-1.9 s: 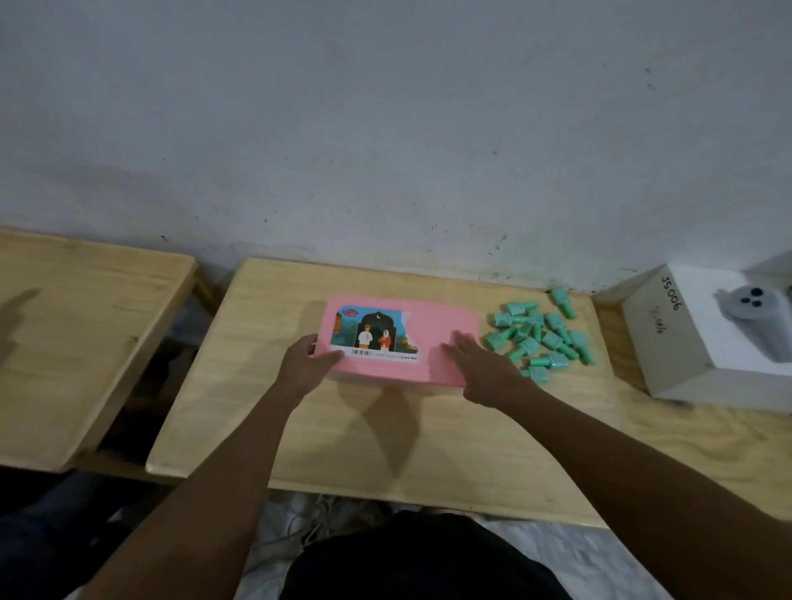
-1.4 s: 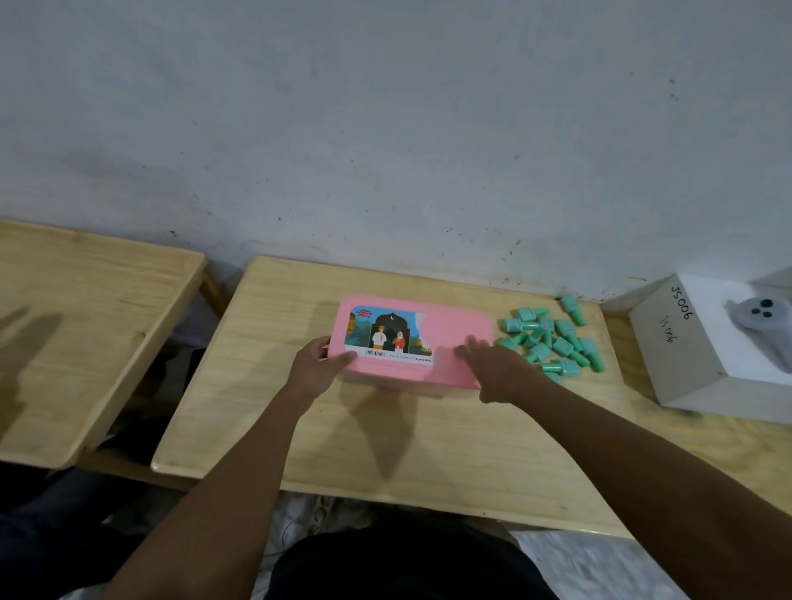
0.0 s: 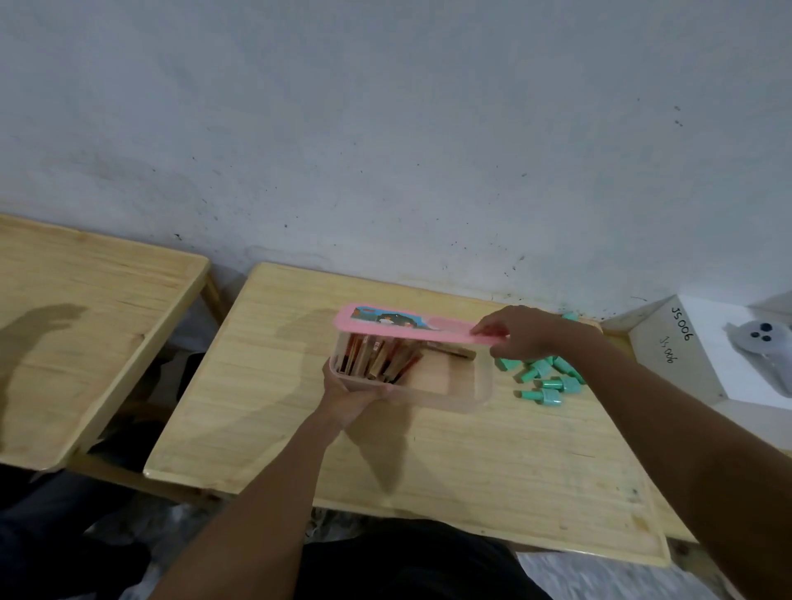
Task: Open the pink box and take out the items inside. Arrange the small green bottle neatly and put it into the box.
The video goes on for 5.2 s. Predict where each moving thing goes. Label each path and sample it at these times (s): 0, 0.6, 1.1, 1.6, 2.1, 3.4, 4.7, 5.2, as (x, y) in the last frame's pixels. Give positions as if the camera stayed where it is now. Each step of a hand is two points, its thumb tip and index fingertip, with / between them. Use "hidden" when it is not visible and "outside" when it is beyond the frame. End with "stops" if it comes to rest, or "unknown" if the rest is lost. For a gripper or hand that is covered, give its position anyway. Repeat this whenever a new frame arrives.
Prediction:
pink lid with picture label: (415, 327) (381, 309) (281, 333) (284, 387) (270, 383) stops
clear plastic box: (412, 370) (399, 371) (415, 363) (412, 361) (415, 359) (414, 358) (406, 353) (406, 353)
slim gold cosmetic carton: (450, 350) (450, 350) (450, 350) (450, 350) (450, 350) (407, 355) (400, 363) (400, 363)
left hand: (394, 390)/(340, 355) (328, 294)/(345, 311) (245, 337)/(245, 337) (270, 361)/(245, 354) (337, 346)/(342, 358) (336, 340)/(335, 339) (520, 354)/(517, 347) (518, 360)/(511, 361)
right hand: (492, 350)/(470, 333) (409, 322)/(398, 305) (375, 385)/(374, 345) (414, 392)/(404, 386) (489, 388)/(496, 364) (413, 354)/(414, 371) (563, 412)/(560, 396) (540, 400)/(532, 395)

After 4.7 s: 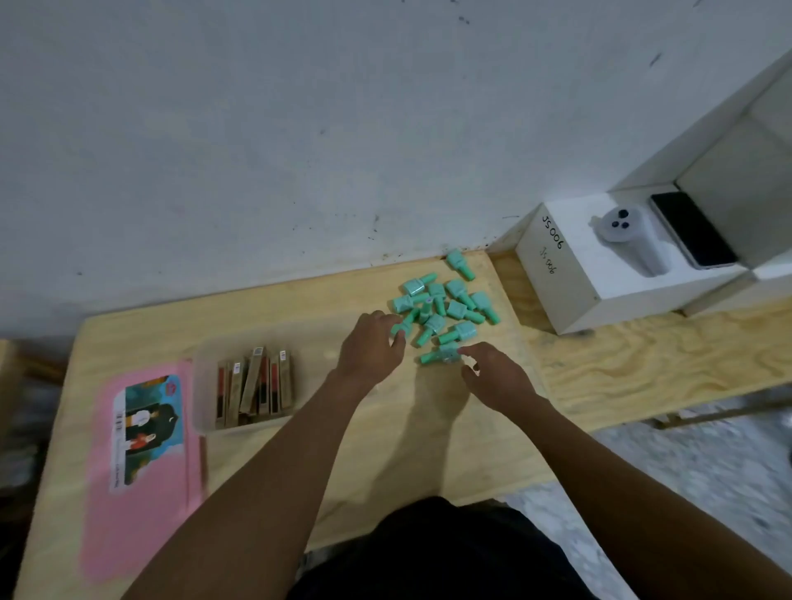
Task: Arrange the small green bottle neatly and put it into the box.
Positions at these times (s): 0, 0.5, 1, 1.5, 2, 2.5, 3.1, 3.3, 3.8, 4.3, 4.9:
small green bottle: (401, 328) (408, 319) (414, 311) (345, 318) (325, 333) (330, 332) stops
small green bottle: (441, 355) (433, 364) (445, 356) (379, 334) (352, 326) stops
small green bottle: hidden hidden hidden hidden (426, 308) (426, 308) (426, 308) (426, 308) (426, 308) (424, 302) (414, 295)
left hand: (400, 329)/(399, 319) (410, 326)/(404, 328) (424, 317)/(420, 315) (347, 306)/(342, 313) (320, 328)/(316, 325) (332, 332)/(332, 326) (336, 330)/(331, 319) (337, 329)/(330, 318) (402, 315)/(399, 304) (435, 308)/(420, 295) (420, 288)/(418, 287)
right hand: (461, 367)/(457, 349) (439, 361)/(433, 355) (449, 343)/(453, 352) (390, 321)/(399, 313) (353, 322)/(361, 314) (359, 329)/(366, 322) (358, 327)/(363, 318) (362, 323)/(366, 311) (476, 356)/(475, 349) (457, 335)/(449, 320) (476, 328)/(475, 329)

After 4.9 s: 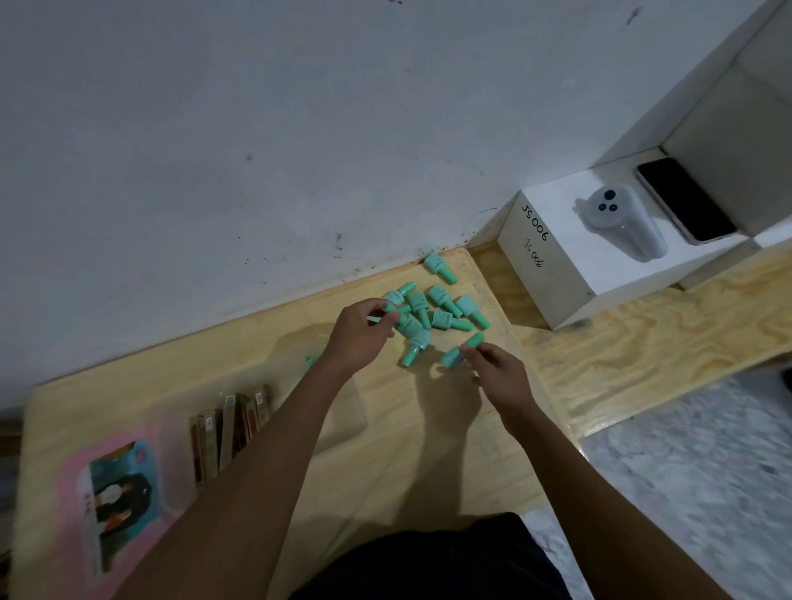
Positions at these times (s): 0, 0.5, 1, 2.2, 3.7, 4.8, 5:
small green bottle: (391, 318) (317, 368) (301, 381) (312, 379) hidden hidden hidden
small green bottle: (458, 354) (374, 370) (336, 354) (339, 368) hidden hidden hidden
small green bottle: (385, 319) (385, 319) (385, 319) (385, 319) (396, 310) (299, 380) (304, 393)
small green bottle: (416, 345) (416, 345) (416, 345) (416, 345) (410, 345) (364, 382) (339, 386)
left hand: (396, 311)/(394, 308) (309, 354)/(314, 342) (300, 379)/(301, 364) (317, 379)/(314, 362) (394, 321)/(389, 308) (298, 365)/(306, 366) (304, 381)/(305, 378)
right hand: (463, 344)/(462, 346) (376, 369)/(391, 350) (328, 360)/(341, 348) (336, 374)/(348, 359) (407, 346)/(411, 337) (369, 366)/(379, 357) (340, 378)/(352, 366)

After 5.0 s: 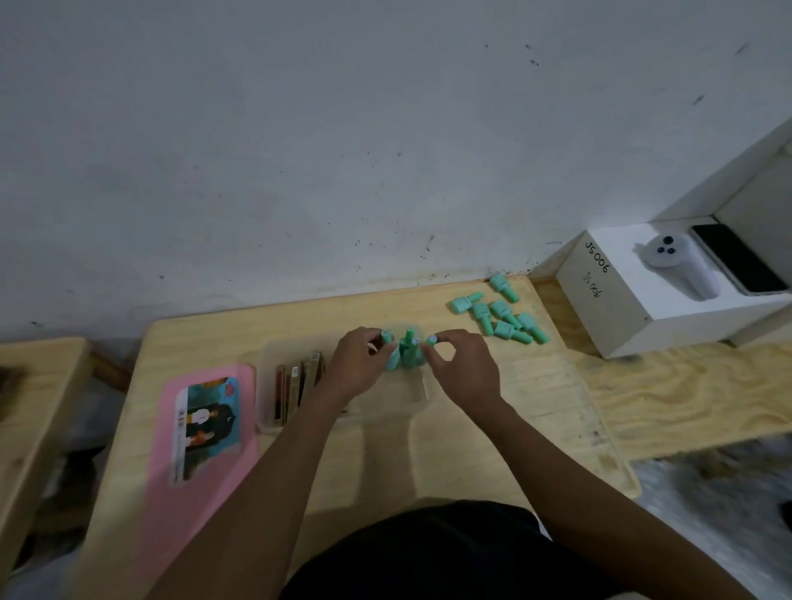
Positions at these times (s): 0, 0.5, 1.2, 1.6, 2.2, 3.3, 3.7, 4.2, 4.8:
small green bottle: (483, 317) (483, 317) (483, 317) (483, 317) (483, 317) (487, 313) (478, 307) (422, 318) (387, 360)
small green bottle: (510, 333) (510, 333) (510, 333) (510, 333) (510, 333) (509, 333) (515, 342) (471, 342) (414, 364)
left hand: (392, 340)/(390, 341) (394, 356)/(390, 346) (396, 365)/(397, 350) (395, 363)/(398, 349) (448, 328)/(444, 323) (488, 317)/(476, 320) (479, 304)/(471, 300) (418, 303)/(423, 298) (383, 357)/(382, 350)
right hand: (424, 342)/(432, 339) (416, 363)/(424, 356) (415, 362)/(424, 354) (416, 357)/(423, 350) (515, 368)/(514, 365) (517, 336)/(521, 334) (528, 338)/(531, 336) (489, 331)/(488, 317) (423, 367)/(420, 358)

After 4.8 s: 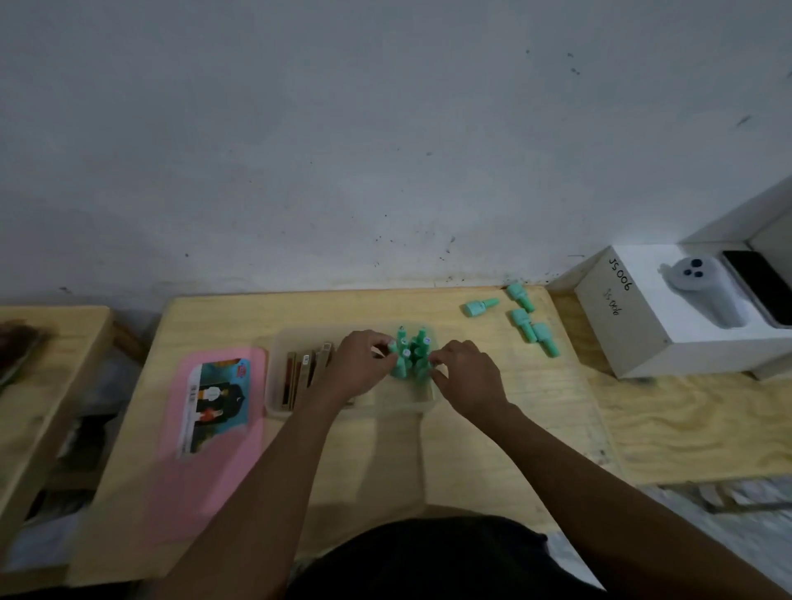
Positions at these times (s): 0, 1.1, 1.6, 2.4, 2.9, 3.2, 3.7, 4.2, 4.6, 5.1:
small green bottle: (479, 307) (479, 307) (479, 307) (483, 305) (478, 307) (475, 296) (439, 318) (407, 353) (406, 368) (405, 376)
small green bottle: (522, 323) (522, 323) (522, 323) (519, 320) (502, 337) (503, 351) (498, 346) (447, 363) (428, 376) (424, 383)
left hand: (393, 354)/(393, 347) (412, 367)/(411, 360) (426, 340)/(409, 337) (490, 304)/(478, 295) (485, 308)/(477, 303) (483, 290)/(474, 292) (445, 305)/(436, 312) (414, 345)/(404, 346) (409, 377)/(401, 376) (410, 385)/(408, 387)
right hand: (432, 367)/(430, 358) (430, 367)/(430, 353) (477, 363)/(478, 350) (520, 318)/(530, 312) (515, 334)/(517, 344) (509, 344)/(509, 350) (510, 334)/(505, 336) (452, 358)/(452, 348) (433, 376)/(432, 363) (433, 376)/(436, 372)

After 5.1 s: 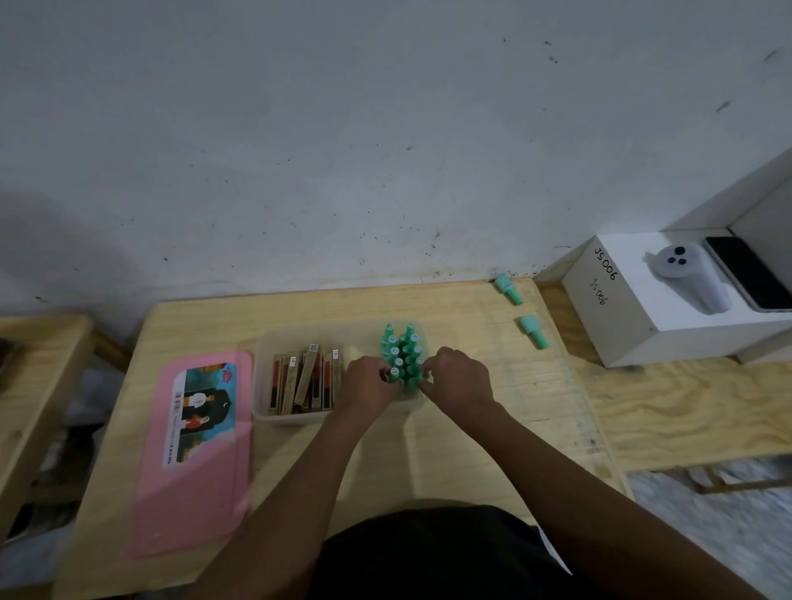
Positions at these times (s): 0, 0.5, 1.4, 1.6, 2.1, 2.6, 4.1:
small green bottle: (507, 288) (507, 288) (507, 288) (507, 288) (507, 288) (509, 288) (385, 325)
small green bottle: (532, 330) (532, 330) (532, 330) (532, 330) (532, 330) (529, 330) (447, 362)
left hand: (399, 383)/(397, 385) (399, 385)/(401, 377) (405, 384)/(399, 374) (411, 373)/(395, 357) (496, 325)/(491, 319) (504, 301)/(508, 279) (401, 320)/(398, 326)
right hand: (422, 373)/(425, 369) (419, 375)/(419, 364) (429, 374)/(426, 363) (475, 366)/(472, 358) (544, 354)/(550, 344) (531, 339)/(538, 324) (460, 348)/(455, 353)

